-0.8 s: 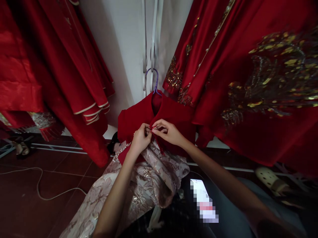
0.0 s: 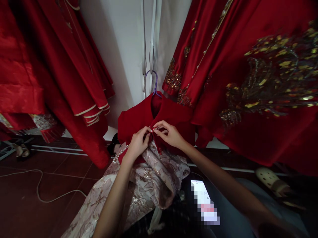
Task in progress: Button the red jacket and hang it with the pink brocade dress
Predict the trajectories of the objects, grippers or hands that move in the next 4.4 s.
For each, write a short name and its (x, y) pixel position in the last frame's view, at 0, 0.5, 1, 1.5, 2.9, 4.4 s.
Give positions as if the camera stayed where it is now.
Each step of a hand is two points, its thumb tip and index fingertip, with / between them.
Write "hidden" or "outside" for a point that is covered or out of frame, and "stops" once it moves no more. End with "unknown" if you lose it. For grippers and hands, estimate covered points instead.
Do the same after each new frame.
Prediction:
left hand: (150, 136)/(153, 133) (154, 135)/(155, 135) (154, 134)/(154, 135) (154, 144)/(157, 137) (154, 150)/(157, 149) (140, 140)/(140, 137)
right hand: (156, 132)/(154, 128) (157, 132)/(153, 125) (156, 132)/(151, 125) (160, 146)/(162, 139) (164, 157)/(162, 150) (144, 138)/(141, 135)

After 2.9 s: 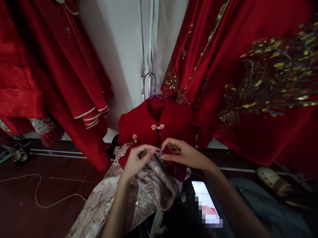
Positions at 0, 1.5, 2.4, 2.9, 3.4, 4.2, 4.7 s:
left hand: (154, 152)/(157, 150) (140, 142)/(140, 139) (137, 142)/(137, 141) (133, 162)/(130, 151) (145, 165)/(148, 159) (140, 156)/(142, 153) (137, 153)/(138, 153)
right hand: (165, 158)/(162, 152) (144, 139)/(141, 137) (142, 140)/(141, 138) (154, 156)/(154, 152) (158, 161)/(158, 153) (159, 151)/(160, 148) (143, 149)/(142, 148)

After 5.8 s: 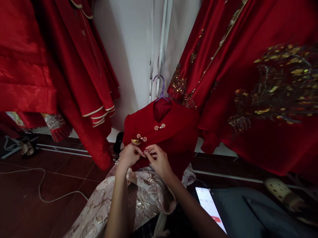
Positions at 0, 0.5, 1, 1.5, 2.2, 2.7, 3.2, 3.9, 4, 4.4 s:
left hand: (141, 155)/(145, 156) (139, 159)/(143, 154) (142, 153)/(144, 151) (146, 154)/(145, 153) (139, 156)/(138, 149) (147, 156)/(144, 153) (148, 151)/(145, 150) (146, 140)/(146, 136) (145, 139)/(145, 136) (158, 134)/(158, 131)
right hand: (147, 153)/(147, 150) (151, 150)/(152, 147) (149, 152)/(150, 149) (150, 151)/(148, 150) (156, 146)/(156, 143) (151, 153)/(150, 150) (151, 153)/(150, 151) (156, 164)/(155, 161) (157, 165)/(156, 162) (162, 169)/(160, 166)

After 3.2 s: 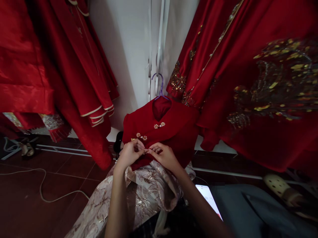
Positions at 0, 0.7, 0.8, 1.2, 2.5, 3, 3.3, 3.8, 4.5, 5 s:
red jacket: (160, 134) (160, 136) (161, 136) (163, 137) (164, 139) (168, 123) (159, 118) (130, 151) (139, 153) (139, 153)
pink brocade dress: (143, 192) (143, 192) (143, 192) (143, 192) (143, 192) (143, 192) (143, 192) (154, 171) (155, 170) (155, 174)
left hand: (148, 150)/(144, 148) (146, 139)/(145, 135) (144, 138)/(145, 135) (157, 132)/(157, 129) (163, 128)/(165, 129) (132, 118)/(132, 106) (122, 116)/(123, 111) (131, 129)/(129, 115) (127, 118)/(129, 118) (147, 126)/(149, 127)
right hand: (151, 152)/(150, 150) (156, 163)/(155, 160) (157, 164)/(156, 161) (161, 168)/(160, 165) (169, 139)/(167, 138) (163, 114)/(176, 112) (180, 114)/(185, 119) (196, 112)/(192, 113) (204, 109)/(204, 109) (196, 131)/(195, 132)

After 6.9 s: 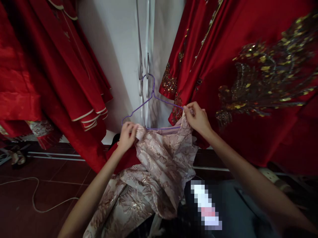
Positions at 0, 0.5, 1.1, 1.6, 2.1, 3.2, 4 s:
red jacket: (127, 159) (127, 159) (127, 159) (127, 159) (118, 153) (125, 131) (134, 127)
left hand: (137, 128)/(138, 129) (119, 129)/(120, 129) (118, 129)/(119, 129) (117, 131)/(119, 128) (115, 129)/(114, 132) (136, 107)/(138, 107) (138, 108)/(137, 111)
right hand: (184, 108)/(185, 110) (183, 107)/(187, 108) (184, 106)/(188, 108) (181, 109)/(185, 111) (181, 109)/(186, 111) (148, 122)/(145, 119) (176, 108)/(174, 107)

